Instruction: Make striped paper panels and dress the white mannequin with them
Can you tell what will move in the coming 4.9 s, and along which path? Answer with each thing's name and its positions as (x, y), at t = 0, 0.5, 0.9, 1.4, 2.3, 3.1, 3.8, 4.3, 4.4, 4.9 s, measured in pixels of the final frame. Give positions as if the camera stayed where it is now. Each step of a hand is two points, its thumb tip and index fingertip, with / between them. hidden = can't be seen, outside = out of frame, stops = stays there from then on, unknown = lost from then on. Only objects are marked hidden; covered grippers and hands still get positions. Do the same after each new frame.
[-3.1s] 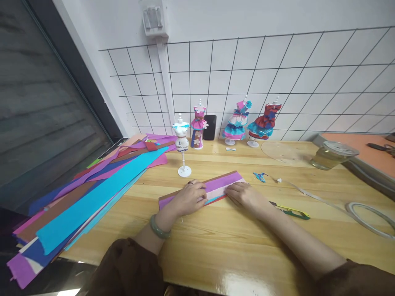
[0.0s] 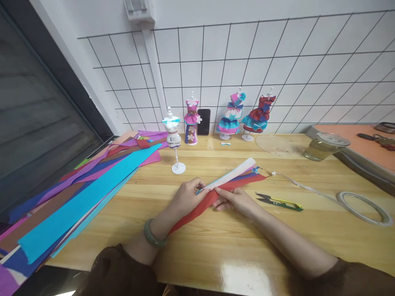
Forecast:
striped paper panel: (211, 192) (208, 197) (208, 187) (209, 191) (211, 181) (212, 179) (214, 181) (209, 186) stops
yellow and black thread snips: (280, 202) (280, 202) (280, 202) (280, 202) (280, 202) (280, 202) (280, 202) (280, 202) (280, 202) (261, 213)
left hand: (209, 189)/(206, 191) (201, 181)/(200, 182) (192, 174)/(190, 177) (196, 176)/(195, 177) (195, 185)/(192, 173) (201, 195)/(201, 175) (193, 190)/(188, 168) (183, 185)/(182, 170) (183, 185)/(183, 171) (182, 182)/(180, 170)
right hand: (214, 189)/(213, 199) (219, 196)/(218, 206) (224, 191)/(225, 202) (220, 194)/(219, 200) (224, 192)/(222, 191) (220, 199)/(220, 193) (224, 205)/(222, 201) (229, 210)/(237, 222) (247, 206)/(247, 210) (281, 226)/(267, 211)

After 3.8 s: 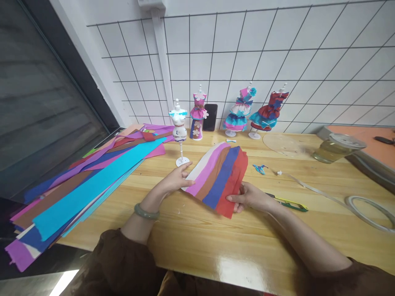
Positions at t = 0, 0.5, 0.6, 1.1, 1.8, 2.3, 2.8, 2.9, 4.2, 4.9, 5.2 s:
striped paper panel: (218, 177) (212, 181) (213, 181) (211, 181) (211, 180) (211, 180) (212, 184) (211, 184) (226, 177) (228, 180) (226, 182)
yellow and black thread snips: (287, 203) (287, 203) (287, 203) (266, 210) (237, 211) (258, 206) (269, 214) stops
left hand: (197, 184)/(192, 163) (186, 179)/(186, 164) (186, 179)/(186, 165) (185, 176)/(184, 164) (222, 217)/(210, 209) (185, 173)/(183, 173) (190, 173)/(185, 175) (191, 172)/(186, 174) (201, 183)/(205, 176) (203, 179)/(200, 184) (204, 185)/(201, 184)
right hand: (227, 200)/(225, 197) (232, 206)/(238, 218) (250, 203)/(249, 207) (284, 225)/(269, 209) (240, 213)/(237, 215) (256, 211)/(259, 206) (239, 213)/(237, 198) (229, 214)/(227, 197) (246, 200)/(247, 212) (249, 196)/(250, 208) (246, 202)/(243, 199)

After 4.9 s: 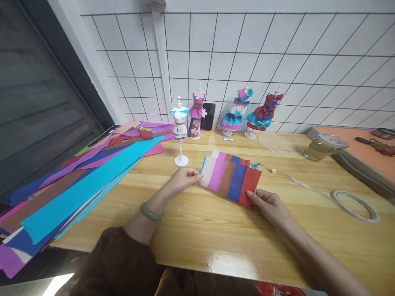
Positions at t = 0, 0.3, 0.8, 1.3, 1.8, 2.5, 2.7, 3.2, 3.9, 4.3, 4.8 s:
left hand: (204, 176)/(200, 181) (204, 182)/(200, 182) (203, 184)/(204, 172) (202, 185)/(204, 173) (202, 187)/(207, 177) (202, 188)/(206, 177) (202, 188)/(206, 177) (201, 189)/(205, 176) (201, 194)/(203, 176) (208, 187)/(202, 188) (203, 181)/(203, 175)
right hand: (248, 192)/(248, 204) (244, 198)/(241, 196) (248, 207)/(251, 188) (248, 210)/(248, 192) (249, 212)/(242, 202) (246, 214)/(242, 207) stops

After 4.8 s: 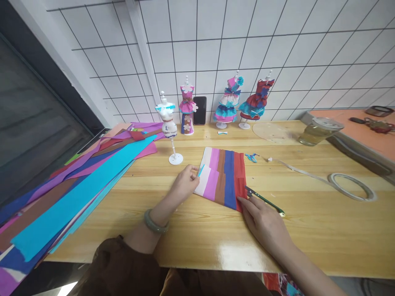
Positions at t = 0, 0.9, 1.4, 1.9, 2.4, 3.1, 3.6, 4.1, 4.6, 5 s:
right hand: (243, 207)/(238, 199) (244, 208)/(239, 199) (245, 208)/(239, 199) (245, 204)/(241, 195) (245, 208)/(241, 196) (244, 197)/(240, 188) (244, 207)/(235, 196) (241, 210)/(236, 199) stops

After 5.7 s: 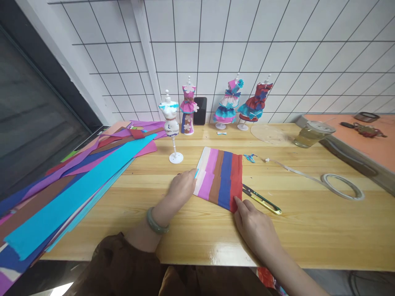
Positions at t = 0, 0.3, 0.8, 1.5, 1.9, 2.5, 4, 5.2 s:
left hand: (195, 180)/(199, 174) (194, 179)/(198, 174) (192, 180)/(197, 169) (191, 178)/(196, 170) (191, 177)/(194, 168) (217, 199)/(216, 181) (195, 189)/(183, 192) (193, 191)/(182, 193)
right hand: (241, 211)/(236, 199) (241, 211)/(235, 199) (241, 211)/(236, 200) (239, 211)/(235, 200) (238, 214)/(232, 202) (235, 216)/(225, 203) (209, 224)/(205, 198) (208, 224)/(204, 198)

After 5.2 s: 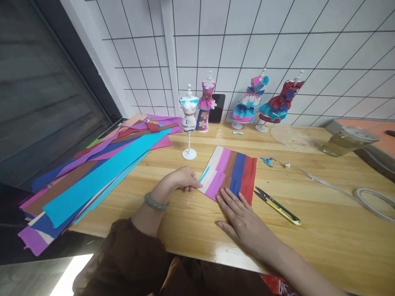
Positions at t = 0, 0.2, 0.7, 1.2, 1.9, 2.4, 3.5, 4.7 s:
striped paper panel: (229, 174) (228, 174) (227, 174) (227, 175) (228, 178) (231, 178) (239, 167) (203, 188)
yellow and black thread snips: (277, 206) (277, 206) (277, 206) (277, 206) (277, 206) (277, 206) (277, 206) (271, 195)
left hand: (205, 187)/(194, 189) (208, 179)/(197, 185) (202, 180)/(195, 186) (203, 181)/(195, 186) (203, 181)/(195, 185) (211, 174)/(205, 176) (194, 159)/(190, 158) (202, 164)/(200, 163)

